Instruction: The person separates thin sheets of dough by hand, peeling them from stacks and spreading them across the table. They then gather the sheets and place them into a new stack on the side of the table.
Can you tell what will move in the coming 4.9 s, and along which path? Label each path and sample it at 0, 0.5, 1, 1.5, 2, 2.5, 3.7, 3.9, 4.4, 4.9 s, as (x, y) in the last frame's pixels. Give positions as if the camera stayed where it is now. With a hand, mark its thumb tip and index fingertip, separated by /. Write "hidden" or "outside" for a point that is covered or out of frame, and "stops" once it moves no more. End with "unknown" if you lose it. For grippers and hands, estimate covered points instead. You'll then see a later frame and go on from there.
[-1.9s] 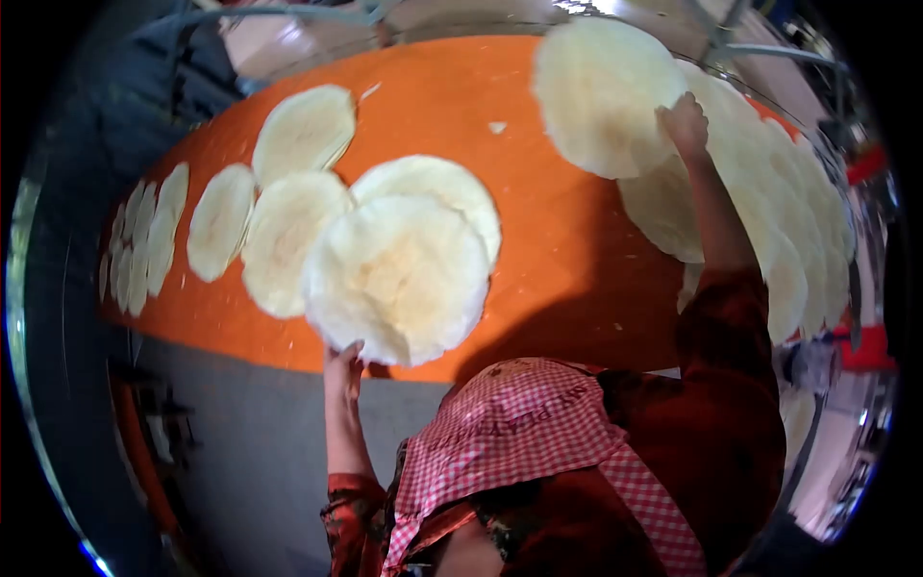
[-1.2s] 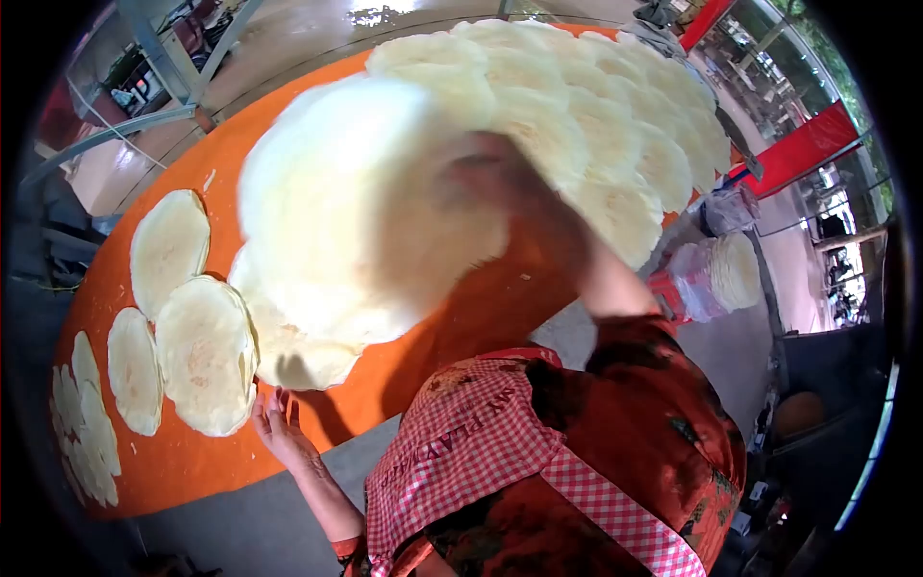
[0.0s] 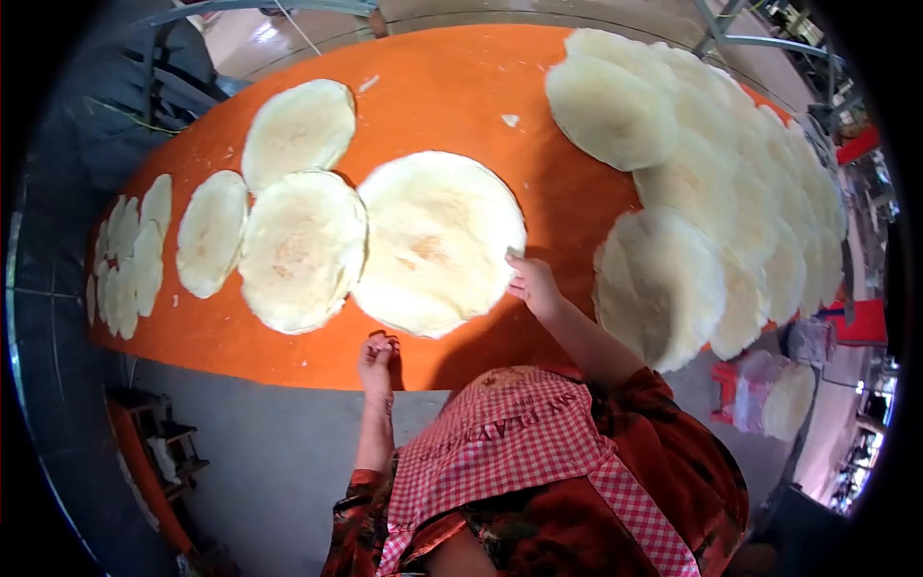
stack of dough sheets: (437, 242) (403, 199) (305, 279) (270, 282) (275, 274) (292, 271) (358, 276) (355, 274) (317, 285) (291, 303)
round dough sheet: hidden hidden hidden hidden hidden hidden (404, 209) (552, 162) (576, 183) (576, 183)
left hand: (388, 346)/(384, 337) (389, 346)/(385, 336) (296, 296)/(330, 281) (302, 286)/(332, 269) (323, 287)/(346, 268) (325, 278)/(345, 266) (320, 296)/(328, 284) (307, 301)/(314, 289) (308, 296)/(327, 279) (310, 300)/(326, 279)
right hand: (509, 256)/(507, 260) (460, 145)/(450, 135) (325, 341)/(335, 315) (323, 306)/(329, 275) (340, 281)/(349, 270) (363, 277)/(365, 272) (417, 221)/(420, 217) (629, 171)/(641, 168) (337, 315)/(345, 282) (336, 313)/(342, 292)

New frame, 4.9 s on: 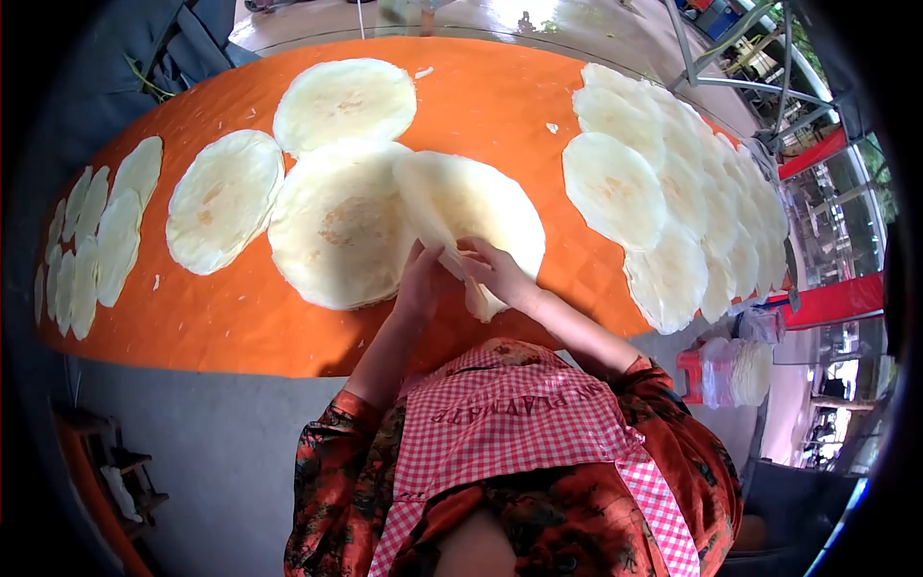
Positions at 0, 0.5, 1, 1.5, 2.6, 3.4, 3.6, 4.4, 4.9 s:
stack of dough sheets: (473, 226) (476, 227) (393, 263) (423, 251) (576, 92) (564, 121) stops
stack of dough sheets: (342, 224) (342, 224) (342, 224) (342, 224) (342, 224) (353, 203) (327, 172) (289, 235) (288, 231)
left hand: (435, 247)/(443, 229) (423, 255)/(422, 243) (319, 266)/(318, 259) (340, 247)/(374, 241) (463, 292)/(457, 285) (461, 306)/(454, 296) (399, 291)/(397, 290) (261, 263)/(299, 240) (270, 262)/(300, 241)
right hand: (466, 261)/(461, 243) (455, 261)/(456, 249) (656, 258)/(652, 256) (527, 257)/(532, 230) (636, 128)/(635, 125) (415, 205)/(413, 204) (380, 142)/(376, 134) (308, 296)/(316, 270) (314, 273)/(317, 263)

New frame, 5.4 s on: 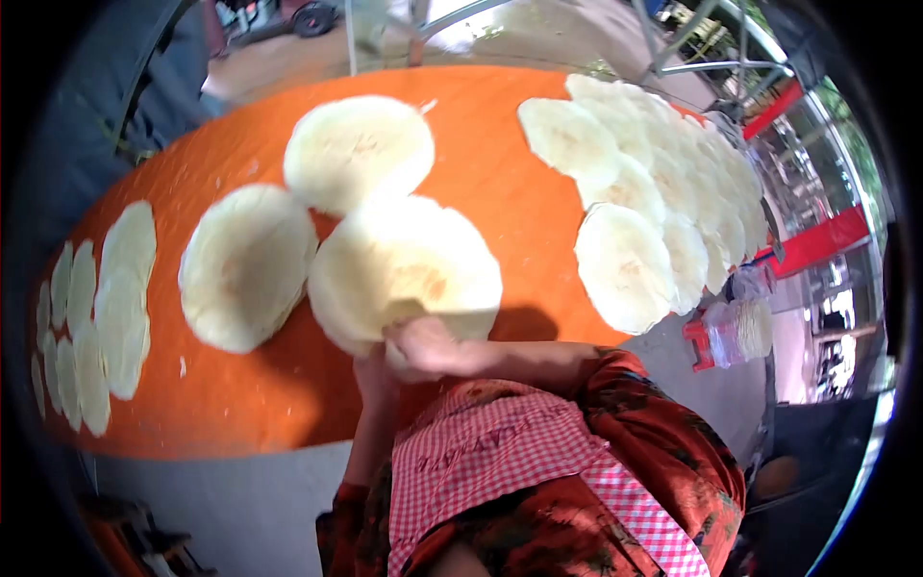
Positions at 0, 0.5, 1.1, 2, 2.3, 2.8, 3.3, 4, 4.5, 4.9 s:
stack of dough sheets: (405, 281) (402, 292) (405, 273) (393, 302) (396, 300) (394, 298) (401, 291) (354, 330) (470, 165) (482, 148)
round dough sheet: hidden (515, 73) (537, 98) stops
round dough sheet: hidden hidden hidden (517, 178) (555, 183) (568, 184) stops
left hand: (384, 344)/(378, 329) (353, 358)/(361, 348) (363, 336)/(364, 320) (347, 363)/(338, 350) (338, 360)/(352, 337) (367, 333)/(363, 316) (360, 346)/(357, 333) (309, 349)/(305, 328) (358, 254)/(364, 252) (380, 307)/(371, 301)
right hand: (404, 340)/(395, 330) (586, 66)/(584, 66) (411, 318)/(404, 295) (599, 162)/(599, 161) (562, 218)/(565, 211) (391, 328)/(385, 316) (385, 346)/(380, 338) (536, 296)/(538, 260) (541, 109)/(530, 98) (520, 155)/(521, 148)

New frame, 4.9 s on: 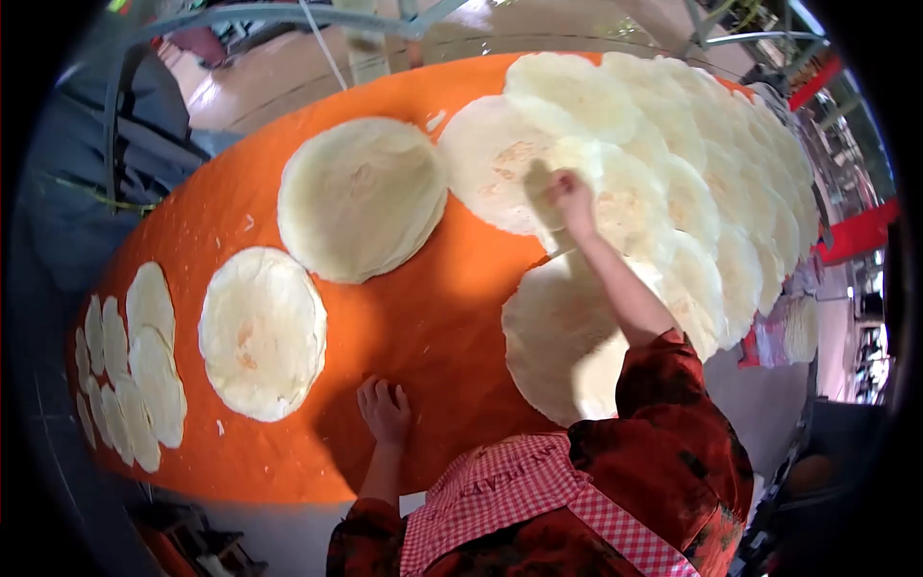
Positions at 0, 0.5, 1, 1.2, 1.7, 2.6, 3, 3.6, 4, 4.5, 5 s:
stack of dough sheets: (362, 198) (352, 202) (224, 221) (176, 366) (249, 417) (291, 388) (300, 382) (275, 389) (258, 410) (275, 391) (306, 380)
round dough sheet: hidden hidden hidden hidden hidden hidden (425, 99) (475, 110) stops
left hand: (397, 389)/(387, 384) (397, 389)/(384, 380) (367, 404)/(363, 391) (218, 436)/(231, 399) (241, 449)/(252, 424) (286, 438)/(280, 421) (263, 455)/(266, 435) (255, 449)/(263, 427) (259, 447)/(263, 430) (288, 441)/(281, 426) (283, 447)/(282, 434)
right hand: (551, 187)/(553, 178) (416, 205)/(427, 216) (219, 208)/(222, 192) (229, 416)/(203, 385) (286, 455)/(280, 429) (298, 402)/(300, 397) (501, 90)/(504, 93) (307, 440)/(292, 418) (280, 451)/(281, 427) (302, 439)/(298, 433) (476, 199)/(479, 194)

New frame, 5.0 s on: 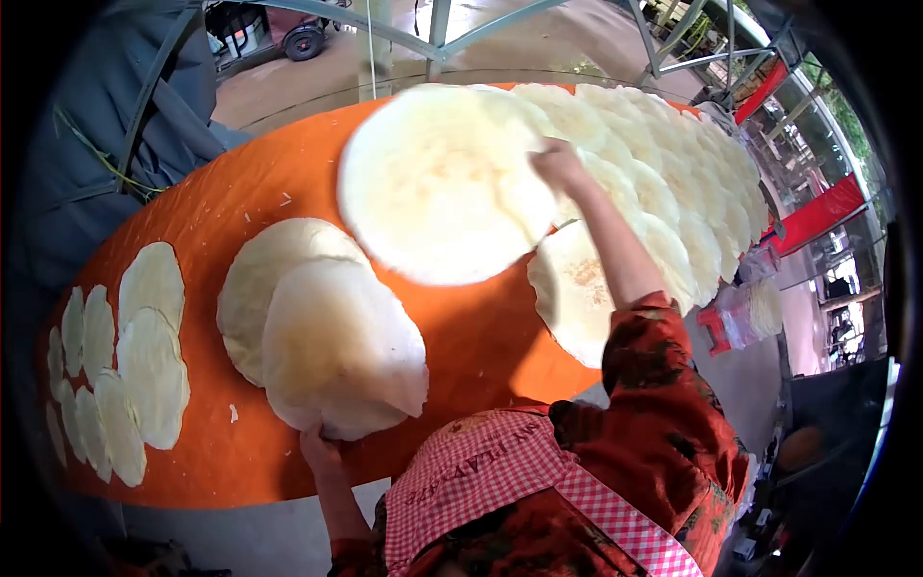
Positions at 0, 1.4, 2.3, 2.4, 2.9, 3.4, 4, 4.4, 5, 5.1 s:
stack of dough sheets: (343, 348) (447, 188) (422, 193) stops
round dough sheet: (447, 183) (549, 188) stops
stack of dough sheets: (260, 281) (260, 281) (297, 301) (280, 295) (264, 377) (266, 381) (265, 378) (268, 378) (268, 394) (266, 392)
round dough sheet: hidden hidden hidden hidden hidden hidden hidden hidden (276, 276) (330, 270)
left hand: (319, 420)/(315, 408) (302, 409)/(297, 412) (302, 414)/(296, 415) (300, 415)/(295, 415) (211, 450)/(230, 421) (212, 455)/(231, 427) (215, 449)/(239, 425) (233, 446)/(248, 426) (229, 460)/(233, 450) (223, 460)/(229, 451)
right hand: (529, 160)/(527, 159) (506, 209)/(510, 211) (323, 280)/(325, 268) (276, 262)/(275, 245) (258, 475)/(242, 440) (260, 447)/(259, 433) (253, 453)/(256, 436) (257, 448)/(261, 435) (307, 261)/(307, 260) (381, 258)/(385, 262)

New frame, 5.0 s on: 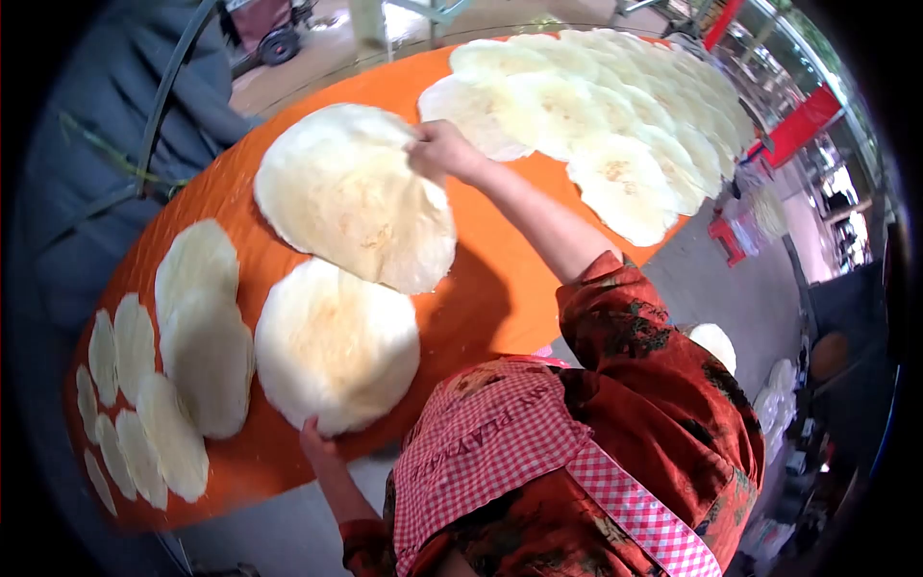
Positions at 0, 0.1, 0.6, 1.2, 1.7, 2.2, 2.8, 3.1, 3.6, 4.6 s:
stack of dough sheets: (337, 346) (335, 346) (334, 348) (326, 338) (329, 337) (335, 344) (325, 327) (316, 174) (412, 91) (412, 91)
round dough sheet: (355, 195) (402, 188) (516, 188) (572, 212) stops
round dough sheet: hidden hidden hidden hidden hidden (455, 145) (467, 164) stops
left hand: (314, 414)/(315, 406) (306, 418)/(308, 410) (293, 430)/(299, 405) (295, 393)/(296, 375) (313, 406)/(314, 391) (305, 415)/(307, 404) (288, 397)/(293, 379) (292, 367)/(292, 361) (336, 324)/(321, 321) (232, 445)/(232, 442)
right hand: (409, 149)/(406, 152) (466, 149)/(467, 154) (598, 158)/(599, 165) (323, 393)/(311, 376) (333, 377)/(333, 374) (526, 118)/(529, 115) (310, 354)/(311, 347) (335, 93)/(328, 91) (432, 177)/(427, 172) (236, 333)/(242, 323)

